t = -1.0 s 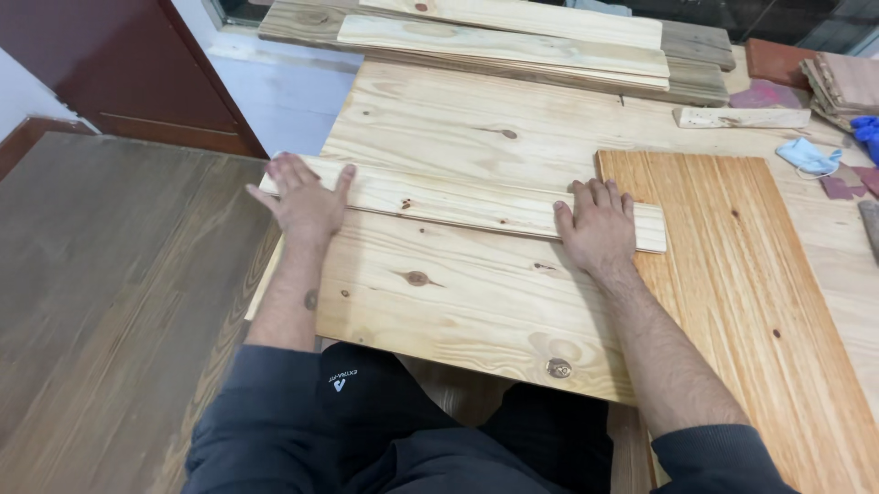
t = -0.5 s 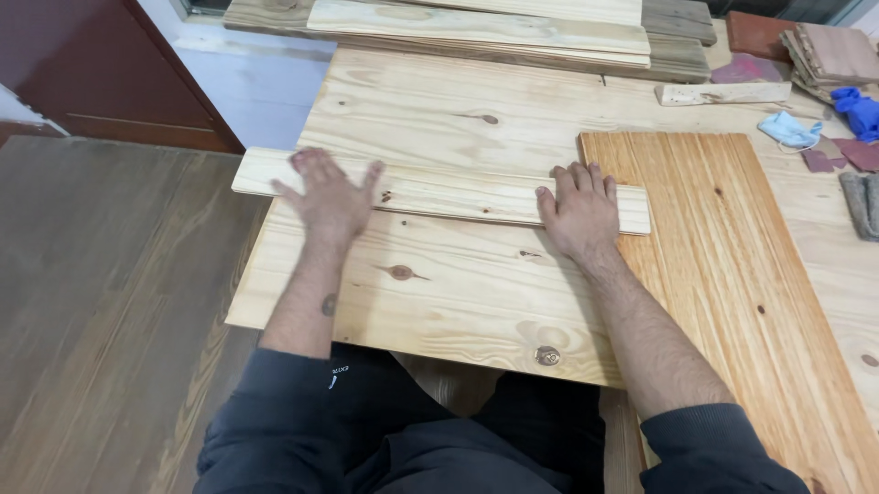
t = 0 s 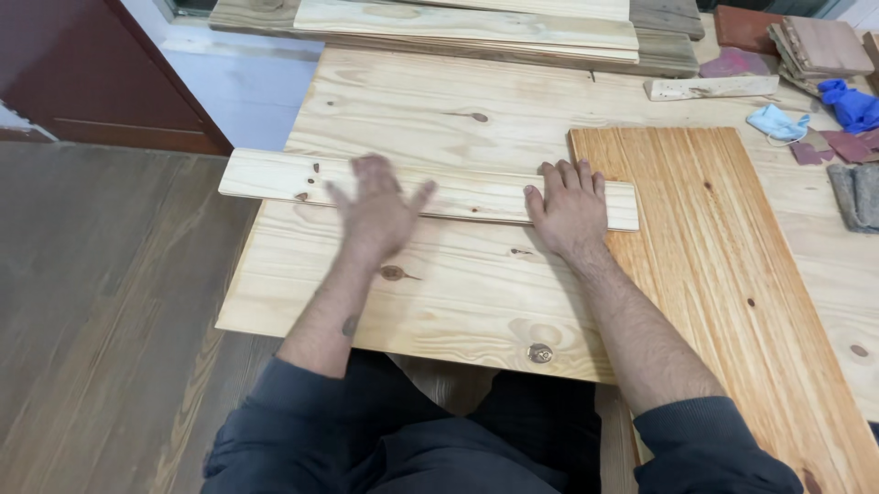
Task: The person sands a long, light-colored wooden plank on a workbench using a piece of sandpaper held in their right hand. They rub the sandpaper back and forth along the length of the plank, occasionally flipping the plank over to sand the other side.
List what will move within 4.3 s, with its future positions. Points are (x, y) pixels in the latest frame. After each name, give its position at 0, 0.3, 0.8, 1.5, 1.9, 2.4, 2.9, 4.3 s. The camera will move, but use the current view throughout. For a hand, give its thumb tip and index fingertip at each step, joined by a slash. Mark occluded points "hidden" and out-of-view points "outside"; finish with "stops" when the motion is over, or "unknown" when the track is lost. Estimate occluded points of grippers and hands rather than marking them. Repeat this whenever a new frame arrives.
small dark red sandpaper piece: (372, 170) (389, 174) (480, 169) (484, 183) (461, 185) (435, 190) (428, 188) (406, 174)
left hand: (439, 188)/(391, 164) (445, 188)/(397, 162) (544, 236)/(494, 160) (545, 259)/(503, 179) (503, 233)/(464, 158) (491, 236)/(435, 165) (475, 245)/(428, 168) (477, 215)/(418, 152)
right hand: (528, 188)/(545, 168) (520, 188)/(544, 175) (513, 207)/(551, 171) (517, 212)/(542, 195) (511, 211)/(543, 193) (509, 211)/(542, 192) (511, 210)/(543, 192) (507, 219)/(540, 193)

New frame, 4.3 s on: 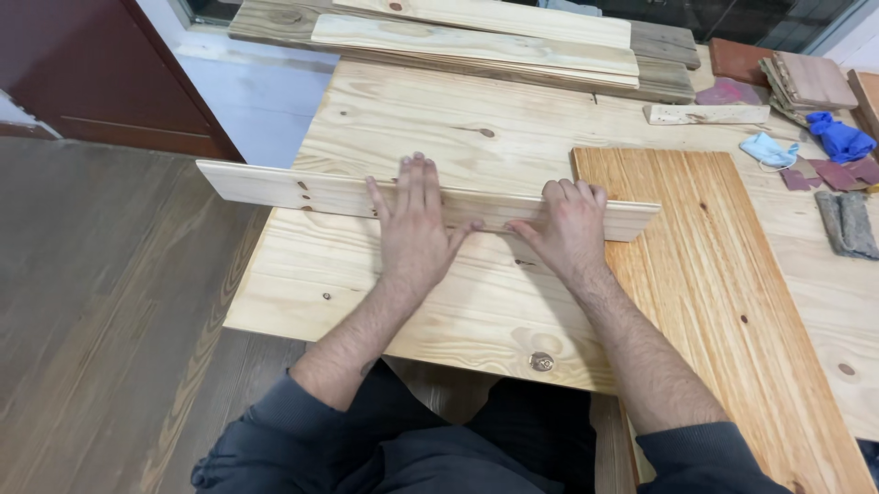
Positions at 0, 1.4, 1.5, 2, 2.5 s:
small dark red sandpaper piece: (419, 182) (450, 196) (447, 194) (445, 193) (409, 186)
left hand: (486, 225)/(432, 162) (513, 255)/(467, 179) (509, 249)/(464, 176) (503, 240)/(453, 167) (462, 226)/(410, 157)

